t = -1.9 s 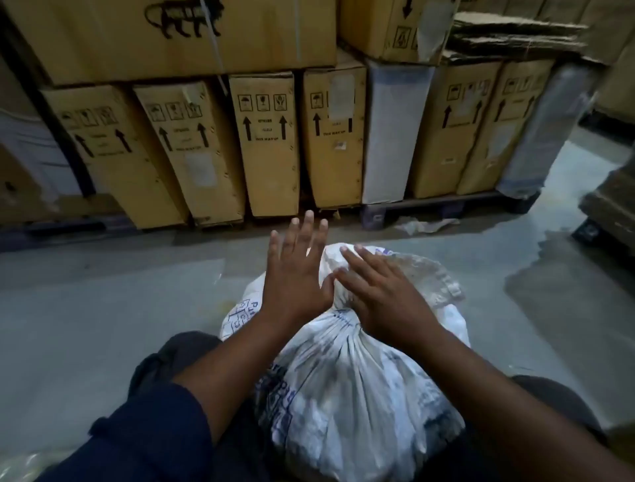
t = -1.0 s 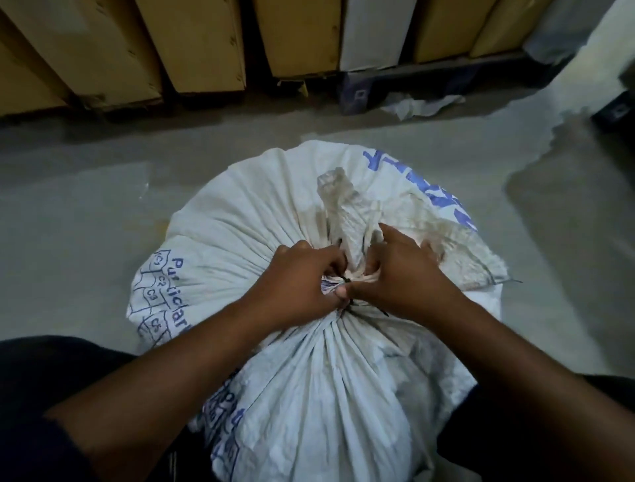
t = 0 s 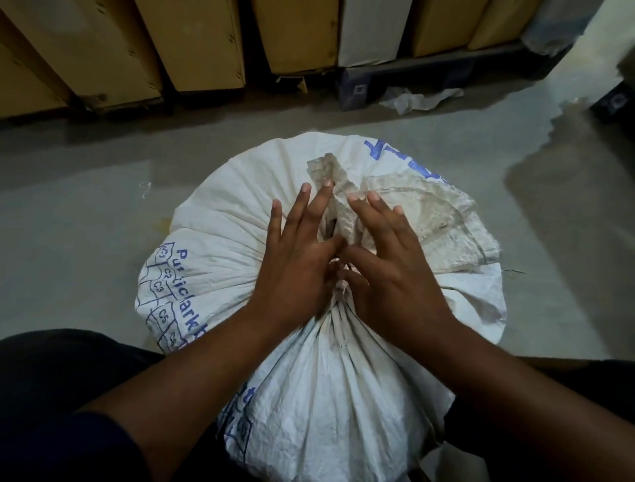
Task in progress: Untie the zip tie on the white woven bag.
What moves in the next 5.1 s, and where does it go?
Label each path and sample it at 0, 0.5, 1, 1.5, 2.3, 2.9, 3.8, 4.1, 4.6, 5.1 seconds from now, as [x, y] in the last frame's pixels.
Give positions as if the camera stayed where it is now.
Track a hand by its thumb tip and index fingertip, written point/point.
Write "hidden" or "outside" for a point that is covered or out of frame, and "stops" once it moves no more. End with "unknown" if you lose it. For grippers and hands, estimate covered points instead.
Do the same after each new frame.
white woven bag: [322, 303] [324, 306] [327, 311] [325, 313] [332, 310] [345, 318] stops
black zip tie: [336, 261] [339, 259] [346, 261] [350, 260] [350, 256] [352, 246] [361, 254] [366, 245] [363, 234] [362, 205]
left hand: [339, 262]/[350, 242] [339, 258]/[343, 261] [336, 258]/[348, 263] [346, 268]/[351, 263] [339, 255]/[352, 251] [325, 237]/[341, 235] [342, 228]/[337, 203] [365, 260]/[363, 252] [369, 237]/[367, 236] [363, 186]/[363, 191]
right hand: [351, 262]/[340, 251] [350, 261]/[343, 259] [353, 262]/[350, 256] [353, 268]/[350, 266] [357, 264]/[357, 263] [363, 259]/[364, 258] [363, 242]/[369, 241] [374, 224]/[379, 226] [374, 219]/[379, 212] [390, 185]/[390, 169]

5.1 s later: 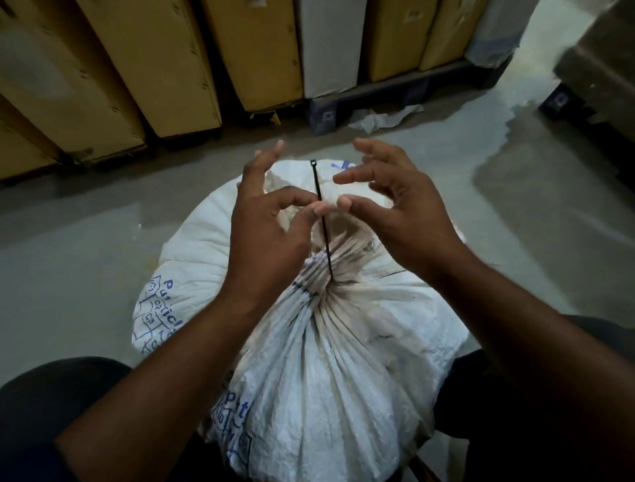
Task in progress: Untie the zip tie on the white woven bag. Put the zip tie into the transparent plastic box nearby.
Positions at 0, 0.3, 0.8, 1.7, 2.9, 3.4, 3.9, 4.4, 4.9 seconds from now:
black zip tie: [322, 219] [305, 155] outside hidden outside outside hidden hidden hidden
left hand: [320, 203]/[320, 207] [299, 138]/[301, 145] unknown
right hand: [341, 199]/[339, 186] [316, 215]/[326, 206] [530, 34]/[574, 27] unknown

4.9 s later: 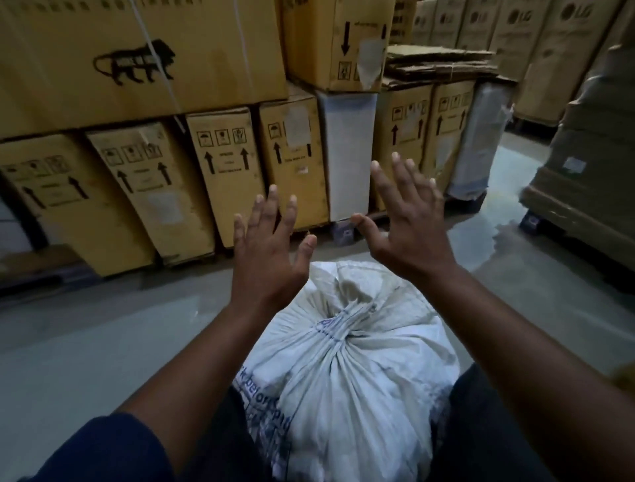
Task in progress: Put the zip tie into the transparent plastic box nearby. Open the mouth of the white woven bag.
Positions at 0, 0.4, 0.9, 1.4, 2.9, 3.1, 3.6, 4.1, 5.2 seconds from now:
white woven bag: [342, 368] [342, 368] [331, 339] [329, 350] [353, 373] [355, 374] [342, 370] [335, 349] [341, 369]
left hand: [310, 236]/[292, 194] [337, 311]/[326, 275] [320, 297]/[313, 260] [346, 332]/[322, 290] [294, 366]/[315, 327] [293, 386]/[313, 336] [346, 392]/[318, 341] [330, 346]/[314, 311] [312, 302]/[322, 288]
right hand: [357, 212]/[379, 161] [352, 289]/[364, 251] [351, 310]/[351, 283] [351, 300]/[365, 265] [419, 330]/[413, 318] [419, 340]/[413, 327] [337, 380]/[342, 329] [331, 342]/[340, 306] [357, 392]/[347, 364]

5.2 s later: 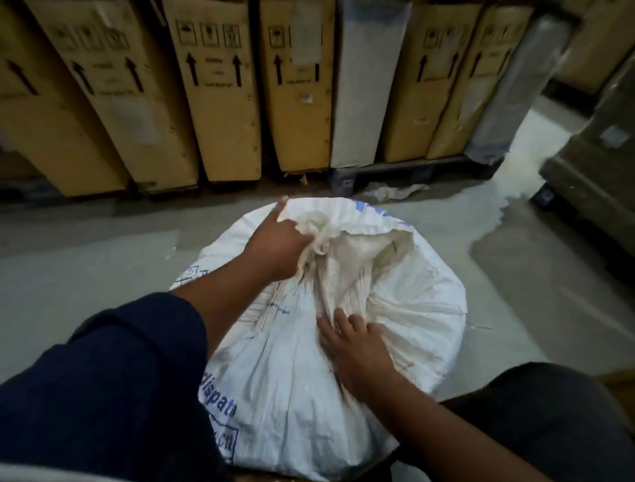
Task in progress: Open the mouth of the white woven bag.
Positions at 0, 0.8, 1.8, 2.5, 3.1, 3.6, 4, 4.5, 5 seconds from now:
white woven bag: [322, 333] [320, 322] [317, 342] [318, 311] [316, 326] [322, 337] [323, 334] [321, 334] [327, 340]
left hand: [299, 253]/[312, 238] [296, 327]/[307, 262] [312, 361]/[332, 299] [324, 344]/[326, 324] [298, 376]/[304, 300] [335, 294]/[332, 268] [317, 328]/[316, 276] [320, 304]/[334, 300] [297, 289]/[282, 225]
right hand: [337, 357]/[329, 325] [363, 249]/[349, 224] [333, 303]/[325, 297] [353, 340]/[347, 336] [334, 334]/[314, 322] [357, 289]/[355, 289] [357, 312]/[352, 283] [340, 336]/[336, 324] [367, 365]/[380, 366]

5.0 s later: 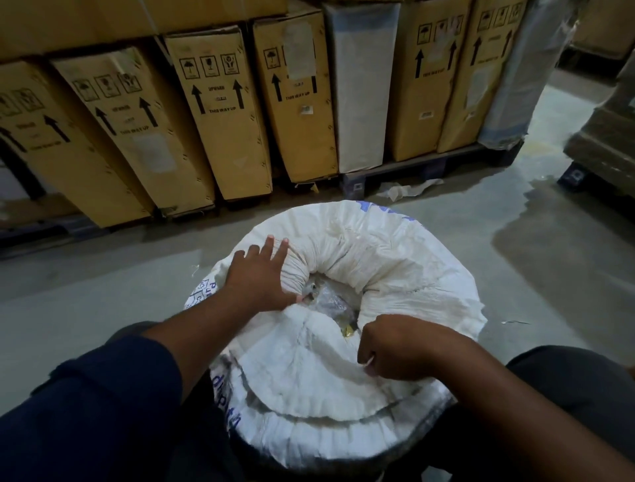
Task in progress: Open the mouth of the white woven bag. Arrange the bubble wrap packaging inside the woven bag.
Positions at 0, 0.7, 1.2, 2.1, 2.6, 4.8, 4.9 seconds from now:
white woven bag: [332, 343] [334, 346] [331, 374] [331, 369] [339, 345] [325, 324] [322, 328]
left hand: [302, 295]/[284, 234] [326, 365]/[318, 297] [305, 440]/[264, 370] [298, 336]/[299, 333] [273, 319]/[266, 262] [278, 386]/[281, 366] [295, 359]/[300, 336]
right hand: [372, 365]/[385, 365] [342, 331]/[324, 301] [377, 435]/[377, 355] [357, 395]/[353, 370] [388, 323]/[392, 275] unknown

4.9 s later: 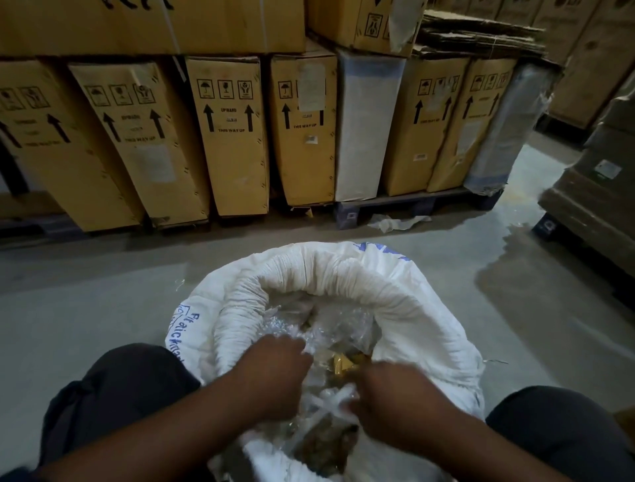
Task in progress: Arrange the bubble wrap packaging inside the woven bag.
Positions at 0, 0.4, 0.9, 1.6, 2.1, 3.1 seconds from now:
white woven bag: [327, 358] [331, 358] [333, 353] [322, 344] [325, 342] [322, 336]
left hand: [299, 389]/[303, 365] [315, 345]/[304, 286] [300, 344]/[293, 281] [239, 299]/[227, 263] [292, 309]/[291, 287] [277, 288]/[257, 258]
right hand: [349, 412]/[340, 393] [347, 349]/[349, 289] [361, 342]/[375, 278] [379, 323]/[397, 273] [370, 291]/[360, 281] [367, 290]/[384, 258]

